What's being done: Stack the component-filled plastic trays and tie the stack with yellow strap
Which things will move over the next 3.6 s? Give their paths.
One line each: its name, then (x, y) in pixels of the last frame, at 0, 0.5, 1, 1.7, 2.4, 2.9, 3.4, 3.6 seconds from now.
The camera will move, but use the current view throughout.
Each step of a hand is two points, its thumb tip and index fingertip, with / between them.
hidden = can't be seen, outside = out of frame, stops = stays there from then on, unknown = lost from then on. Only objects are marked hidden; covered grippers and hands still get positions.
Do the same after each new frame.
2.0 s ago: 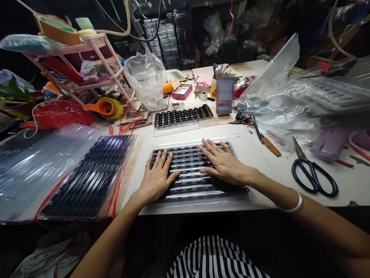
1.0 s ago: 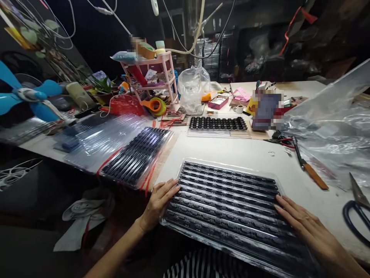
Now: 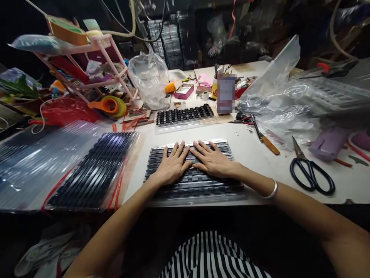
lidded plastic tray of black components: (193, 173) (191, 175) (192, 174) (192, 175) (192, 175) (270, 213) (296, 248) outside
left hand: (191, 163)/(189, 148) (184, 163)/(180, 149) (160, 168)/(159, 154) (166, 171)/(160, 157) (156, 180)/(152, 164) unknown
right hand: (194, 168)/(190, 151) (201, 157)/(200, 144) (223, 140)/(220, 135) (204, 169)/(202, 153) (230, 182)/(226, 167) (341, 276)/(324, 235) outside outside

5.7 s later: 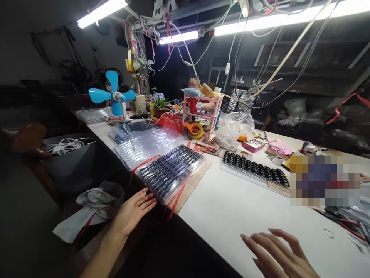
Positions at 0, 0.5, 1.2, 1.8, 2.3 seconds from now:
plastic tray of black components: (171, 171) (172, 167) (149, 200) (154, 202) (244, 233)
clear ribbed plastic tray lid: (171, 169) (172, 166) (150, 198) (154, 200) (244, 230)
left hand: (147, 194)/(149, 188) (150, 180)/(154, 179) (122, 228)/(121, 218) unknown
right hand: (256, 264)/(242, 240) (217, 216)/(206, 209) (221, 215)/(212, 211) (200, 193)/(199, 186) outside/(301, 277)

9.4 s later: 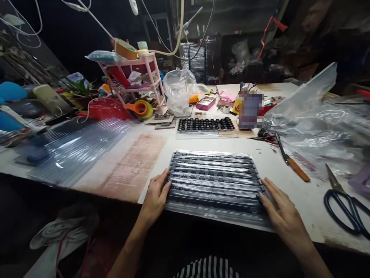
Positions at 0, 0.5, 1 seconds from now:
clear ribbed plastic tray lid: (215, 185) (211, 167) (115, 161)
left hand: (170, 182)/(168, 169) (159, 177)/(154, 164) (108, 194)/(95, 186)
right hand: (262, 195)/(260, 180) (273, 191)/(268, 175) (277, 192)/(274, 181)

